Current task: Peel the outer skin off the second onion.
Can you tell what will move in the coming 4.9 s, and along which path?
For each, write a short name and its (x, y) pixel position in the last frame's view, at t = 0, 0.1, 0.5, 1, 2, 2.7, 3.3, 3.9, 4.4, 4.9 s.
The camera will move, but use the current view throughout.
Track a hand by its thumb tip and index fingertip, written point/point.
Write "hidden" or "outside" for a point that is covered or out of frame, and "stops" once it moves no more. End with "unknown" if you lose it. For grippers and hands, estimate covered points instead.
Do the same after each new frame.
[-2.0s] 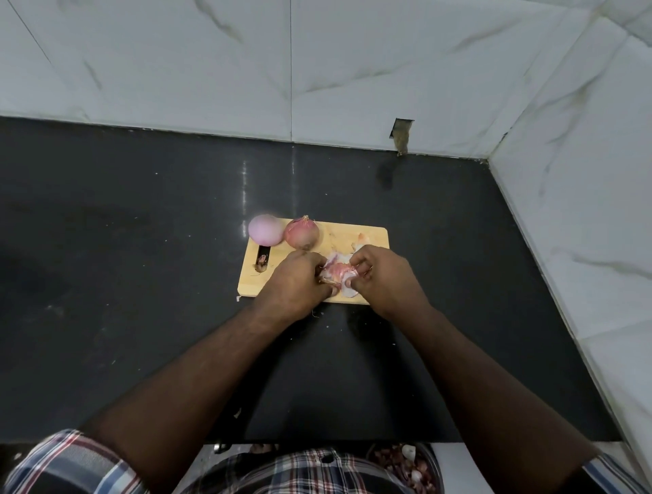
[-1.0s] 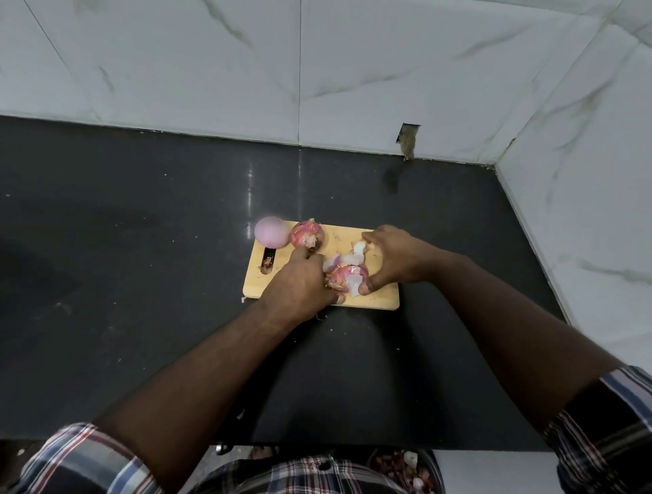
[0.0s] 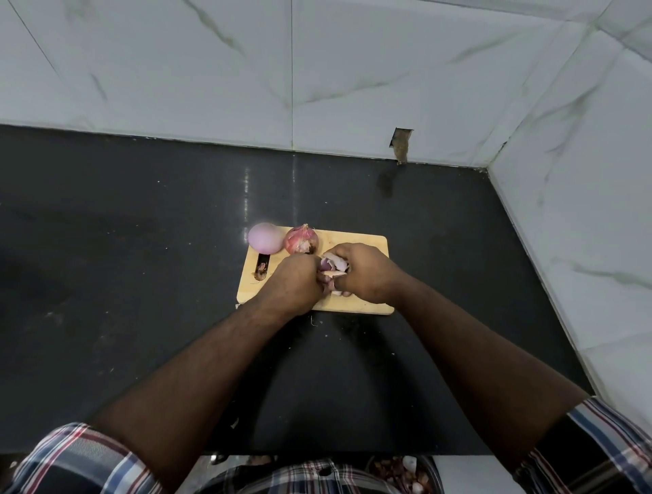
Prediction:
red onion with papery skin: (302, 240) (302, 240) (302, 240) (302, 240) (302, 240) (299, 239) (319, 239) (326, 242) (324, 249) (327, 252)
bunch of onion peels: (333, 270) (333, 270) (339, 271) (343, 265) (342, 278) (346, 282) stops
left hand: (326, 280)/(325, 275) (325, 280)/(323, 275) (329, 283)/(328, 282) (321, 275)/(323, 256) (324, 294)/(319, 274) (298, 276)/(287, 278) (314, 248)/(317, 225) (327, 258)/(324, 229) (323, 256)/(324, 241) (320, 256)/(326, 235)
right hand: (334, 285)/(325, 266) (332, 284)/(325, 266) (327, 280)/(325, 266) (333, 265)/(334, 256) (362, 257)/(349, 250) (292, 259)/(303, 228) (321, 259)/(324, 220) (332, 243)/(333, 232) (341, 241)/(332, 226) (341, 248)/(342, 245)

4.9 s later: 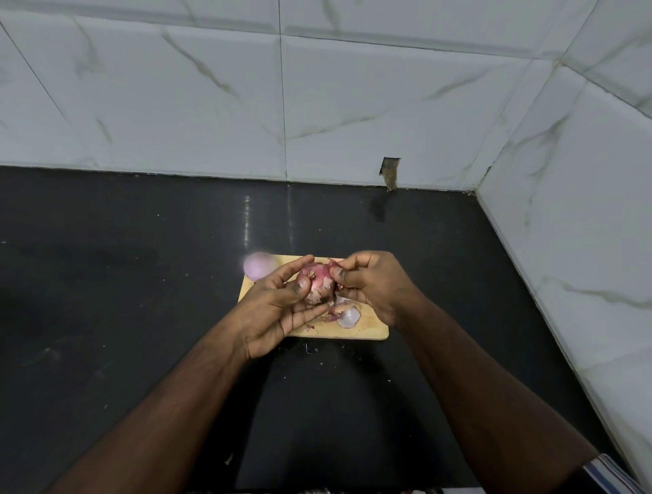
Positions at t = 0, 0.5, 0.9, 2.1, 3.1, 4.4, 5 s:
red onion with papery skin: (317, 281) (311, 279) (309, 276) (313, 280) (296, 278) (312, 282) (306, 281)
left hand: (312, 285)/(318, 263) (292, 262)/(313, 264) (303, 275)/(312, 269) (315, 266)/(320, 268) (292, 260)/(296, 264) (302, 269)/(317, 264) (310, 280)/(311, 266)
right hand: (332, 276)/(333, 273) (347, 270)/(338, 264) (339, 273)/(333, 257) (312, 289)/(311, 265) (355, 283)/(337, 256) (328, 262)/(321, 254) (345, 260)/(337, 251)

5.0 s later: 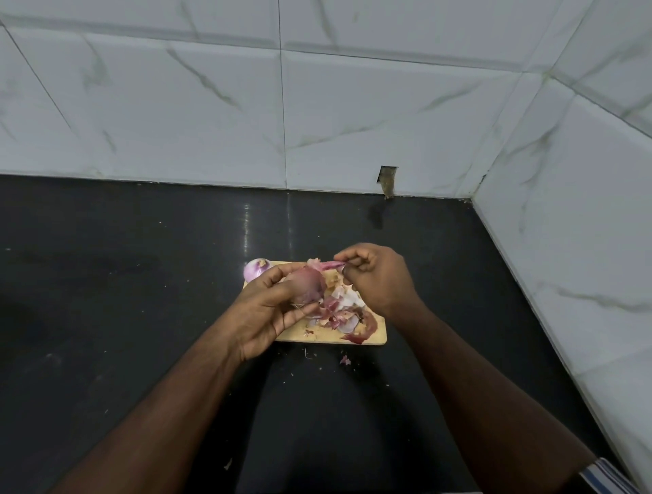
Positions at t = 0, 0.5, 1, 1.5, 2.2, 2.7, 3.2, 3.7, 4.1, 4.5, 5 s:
red onion with papery skin: (306, 285) (299, 283) (294, 278) (292, 275) (313, 272) (315, 272) (315, 274) (315, 278) (313, 279) (313, 274) (308, 282)
left hand: (309, 284)/(311, 271) (307, 286)/(308, 264) (288, 270)/(299, 265) (289, 268)/(292, 261) (307, 285)/(309, 255) (310, 289)/(314, 256) (322, 292)/(315, 256) (316, 290)/(315, 261) (318, 294)/(316, 261) (312, 286)/(312, 260) (309, 286)/(310, 261)
right hand: (344, 265)/(336, 256) (326, 279)/(323, 249) (338, 287)/(328, 266) (338, 316)/(325, 307) (313, 283)/(314, 251) (318, 285)/(320, 256) (315, 273)/(315, 251) (322, 269)/(318, 263) (323, 278)/(320, 262) (339, 269)/(334, 266) (336, 274)/(329, 255)

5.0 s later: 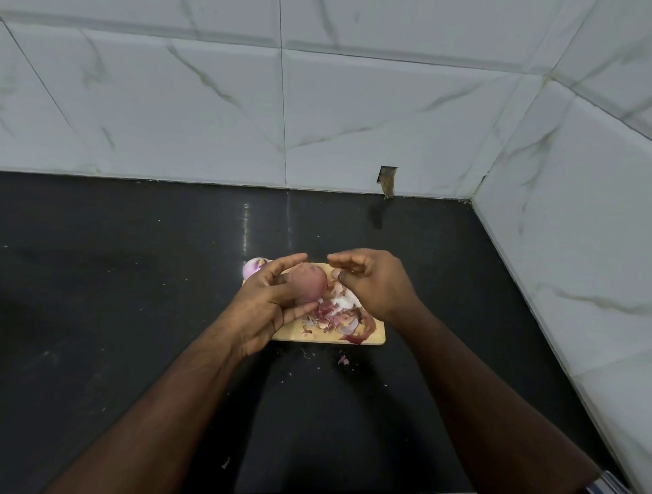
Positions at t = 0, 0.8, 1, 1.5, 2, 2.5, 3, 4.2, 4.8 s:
left hand: (308, 285)/(310, 260) (303, 271)/(310, 257) (304, 283)/(313, 256) (305, 284)/(311, 259) (307, 286)/(311, 258) (299, 272)/(307, 250) (306, 273)/(303, 253) (303, 281)/(311, 259) (308, 278)/(309, 263)
right hand: (336, 274)/(328, 254) (307, 287)/(318, 255) (318, 282)/(322, 256) (325, 283)/(323, 258) (322, 277)/(322, 259) (335, 274)/(328, 263) (324, 278)/(327, 262) (309, 287)/(311, 258) (306, 288)/(311, 255)

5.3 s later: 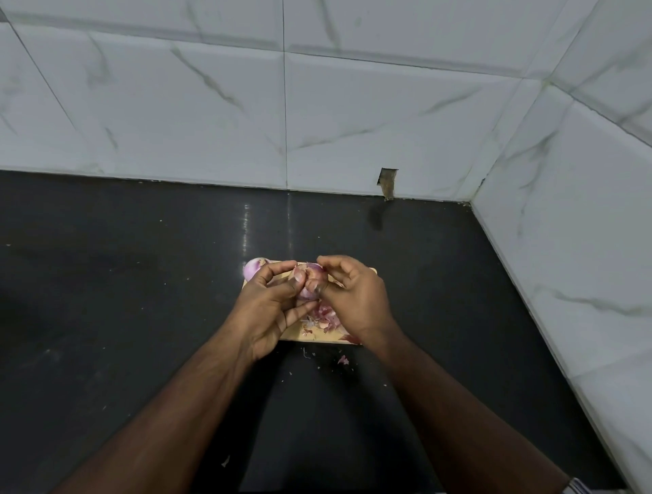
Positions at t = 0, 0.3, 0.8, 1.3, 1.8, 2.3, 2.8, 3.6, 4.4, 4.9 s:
left hand: (306, 274)/(303, 265) (304, 276)/(301, 264) (318, 285)/(311, 268) (307, 281)/(301, 262) (308, 276)/(298, 258) (305, 271)/(306, 261) (308, 278)/(311, 268) (308, 275)/(310, 268) (310, 280)/(307, 266) (310, 284)/(304, 264)
right hand: (311, 285)/(316, 263) (317, 278)/(317, 263) (317, 277)/(318, 265) (321, 277)/(317, 262) (326, 276)/(319, 265) (314, 299)/(312, 266) (313, 308)/(317, 282) (321, 294)/(315, 274) (322, 283)/(318, 268) (320, 276)/(324, 263)

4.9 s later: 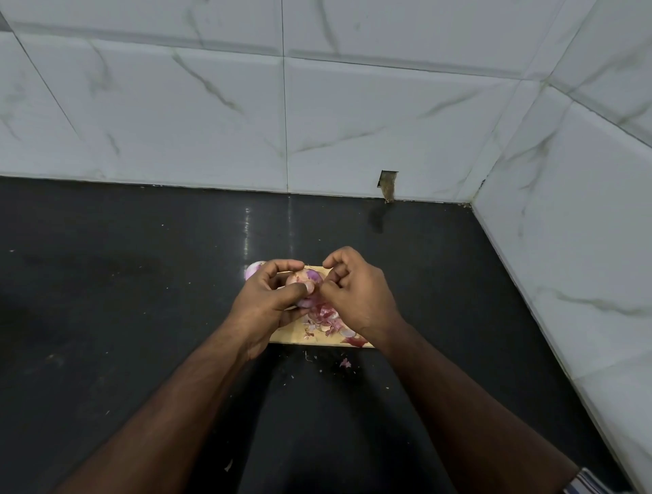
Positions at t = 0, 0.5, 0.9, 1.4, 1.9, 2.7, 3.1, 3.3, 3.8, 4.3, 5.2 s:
left hand: (311, 287)/(305, 268) (308, 289)/(303, 266) (311, 292)/(304, 267) (317, 298)/(308, 271) (319, 295)/(307, 268) (297, 274)/(312, 265) (304, 275)/(309, 264) (306, 274)/(309, 266) (312, 280)/(309, 272) (308, 289)/(313, 275) (322, 306)/(316, 271)
right hand: (321, 279)/(325, 267) (331, 271)/(327, 257) (327, 278)/(322, 267) (318, 279)/(323, 270) (321, 282)/(327, 269) (299, 305)/(307, 256) (306, 291)/(314, 257) (316, 283)/(316, 264) (309, 298)/(312, 263) (328, 275)/(321, 268) (319, 289)/(317, 268)

